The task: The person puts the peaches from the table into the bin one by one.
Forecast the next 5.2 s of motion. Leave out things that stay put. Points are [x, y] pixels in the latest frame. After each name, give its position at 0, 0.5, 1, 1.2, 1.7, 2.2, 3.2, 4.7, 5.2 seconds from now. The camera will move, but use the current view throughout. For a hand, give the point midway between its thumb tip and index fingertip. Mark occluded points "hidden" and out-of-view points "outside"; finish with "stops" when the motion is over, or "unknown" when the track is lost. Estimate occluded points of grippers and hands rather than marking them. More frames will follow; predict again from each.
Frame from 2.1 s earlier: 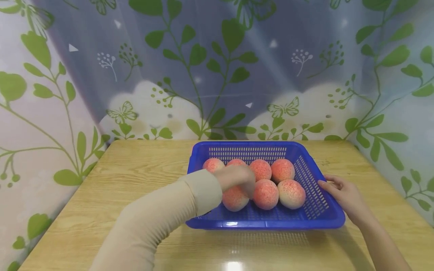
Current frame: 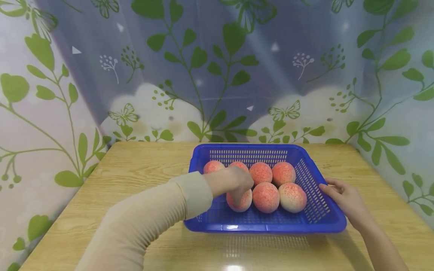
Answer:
pink and cream peach: hidden hidden hidden hidden hidden hidden [195, 150] [189, 157] [178, 161]
left hand: [238, 193] [239, 194] [240, 173] [227, 161] [189, 140] [175, 143] [199, 146] [194, 154] [180, 156]

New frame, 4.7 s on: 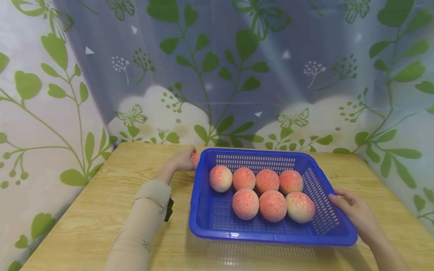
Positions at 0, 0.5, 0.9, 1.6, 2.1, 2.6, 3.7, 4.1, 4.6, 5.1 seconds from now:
pink and cream peach: [195, 160] [184, 164] [177, 160] [176, 143] [190, 143] [217, 160] [220, 200] stops
left hand: [200, 158] [186, 159] [181, 153] [181, 138] [193, 137] [221, 158] [230, 195] [230, 197] [224, 199] [223, 202]

